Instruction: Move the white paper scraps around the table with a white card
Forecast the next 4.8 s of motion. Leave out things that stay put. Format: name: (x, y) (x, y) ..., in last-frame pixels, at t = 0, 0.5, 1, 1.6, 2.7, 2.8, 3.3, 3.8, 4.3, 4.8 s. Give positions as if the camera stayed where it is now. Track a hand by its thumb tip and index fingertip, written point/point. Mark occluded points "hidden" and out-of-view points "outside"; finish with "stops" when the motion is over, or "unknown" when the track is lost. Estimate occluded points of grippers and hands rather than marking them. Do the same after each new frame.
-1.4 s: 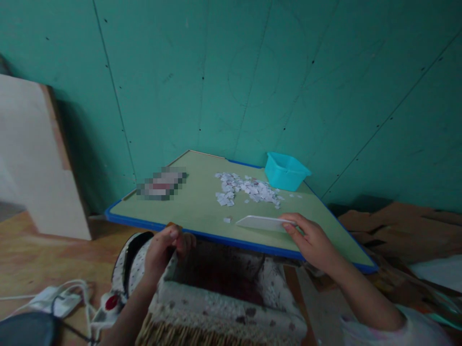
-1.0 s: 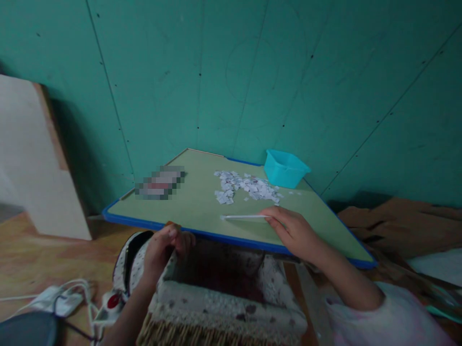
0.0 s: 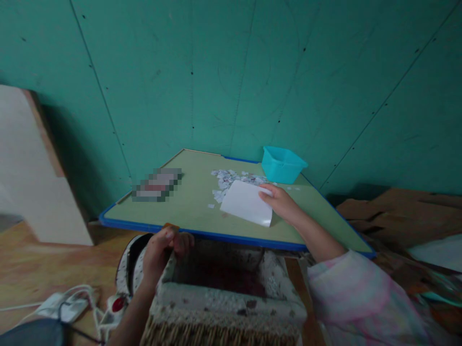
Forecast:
white card: (247, 203) (240, 212) (238, 214) (238, 215) (212, 213) (211, 207) (241, 194) (263, 174) (251, 175) (259, 178)
pile of white paper scraps: (235, 179) (235, 179) (235, 179) (235, 179) (235, 179) (247, 182) (250, 183) (245, 183) (240, 182) (239, 189)
right hand: (258, 193)/(253, 189) (251, 201)/(246, 197) (248, 203)/(244, 200) (247, 203)/(241, 198) (231, 227)/(217, 223) (228, 219)/(214, 215) (254, 206)/(244, 198) (272, 178)/(267, 173) (261, 176)/(256, 175) (270, 178)/(263, 175)

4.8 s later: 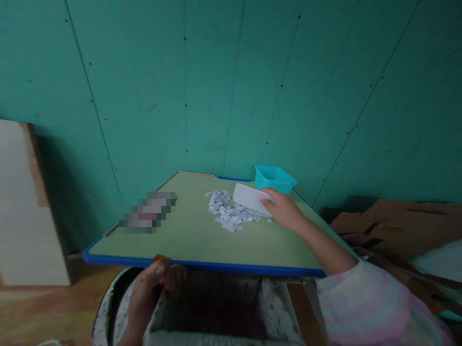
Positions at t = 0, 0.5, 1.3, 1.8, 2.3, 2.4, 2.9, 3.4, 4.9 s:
white card: (252, 199) (234, 229) (251, 183) (231, 188) (224, 190) (229, 197) (256, 226) (260, 208) (242, 190)
pile of white paper scraps: (232, 211) (239, 209) (240, 207) (232, 206) (227, 213) (227, 214) (231, 212) (226, 210) (223, 211)
right hand: (262, 198)/(256, 195) (253, 243)/(240, 235) (259, 185)/(254, 184) (238, 189)/(235, 186) (234, 191)/(228, 188) (241, 198)/(235, 195) (276, 232)/(260, 228) (277, 210)/(267, 208) (254, 188)/(251, 180)

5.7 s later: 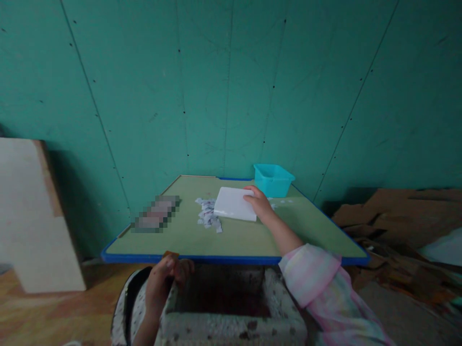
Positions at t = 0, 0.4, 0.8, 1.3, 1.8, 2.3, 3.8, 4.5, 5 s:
white card: (235, 204) (236, 208) (232, 206) (236, 203) (235, 205) (238, 205) (237, 209) (236, 212) (235, 214)

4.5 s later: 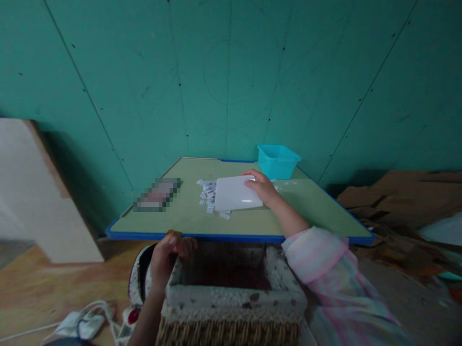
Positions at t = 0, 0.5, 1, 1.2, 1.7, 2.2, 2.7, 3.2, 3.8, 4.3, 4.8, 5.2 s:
white card: (238, 193) (237, 195) (237, 196) (235, 193) (236, 202) (238, 204) (240, 206) (251, 192) (260, 189) (250, 190) (252, 201) (257, 192)
pile of white paper scraps: (209, 195) (209, 197) (208, 196) (207, 196) (217, 189) stops
right hand: (246, 183)/(242, 177) (244, 185)/(240, 178) (244, 186)/(240, 179) (244, 185)/(240, 177) (242, 189)/(238, 183) (243, 190)/(238, 184) (244, 192)/(237, 184) (257, 183)/(253, 176) (268, 179)/(265, 176) (261, 182)/(257, 176) (260, 188)/(253, 184) (268, 181)/(263, 176)

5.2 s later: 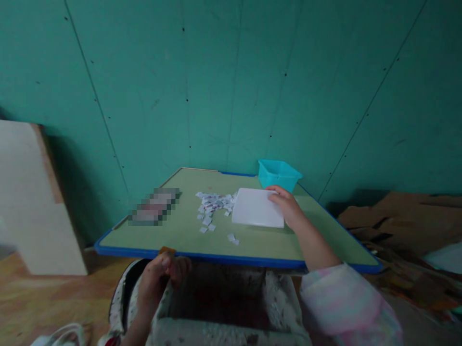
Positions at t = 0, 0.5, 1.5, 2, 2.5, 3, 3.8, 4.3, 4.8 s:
white card: (258, 208) (254, 210) (254, 213) (256, 219) (259, 220) (258, 223) (257, 222) (253, 219) (246, 249)
right hand: (269, 198)/(265, 191) (266, 202)/(261, 194) (264, 206)/(259, 197) (268, 210)/(262, 200) (270, 211)/(263, 202) (270, 215)/(262, 207) (272, 216)/(265, 208) (268, 217)/(260, 208) (277, 262)/(258, 260)

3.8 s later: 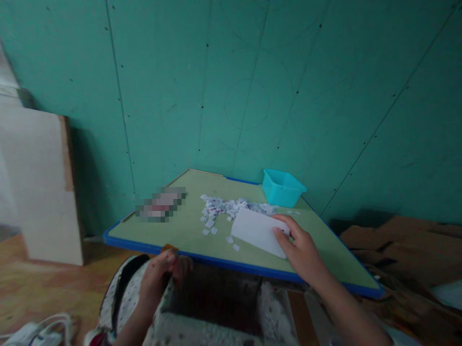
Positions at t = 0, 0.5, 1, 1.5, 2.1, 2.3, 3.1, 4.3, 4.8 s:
white card: (260, 232) (256, 228) (248, 257) (264, 258) (267, 255) (268, 256) (277, 241) (257, 224) (247, 222)
right hand: (275, 228)/(268, 219) (271, 228)/(263, 218) (277, 273)/(259, 270) (296, 273)/(279, 272) (297, 274)/(282, 267) (299, 272)/(283, 266) (300, 256)/(288, 249) (274, 223)/(267, 218) (260, 215)/(255, 210)

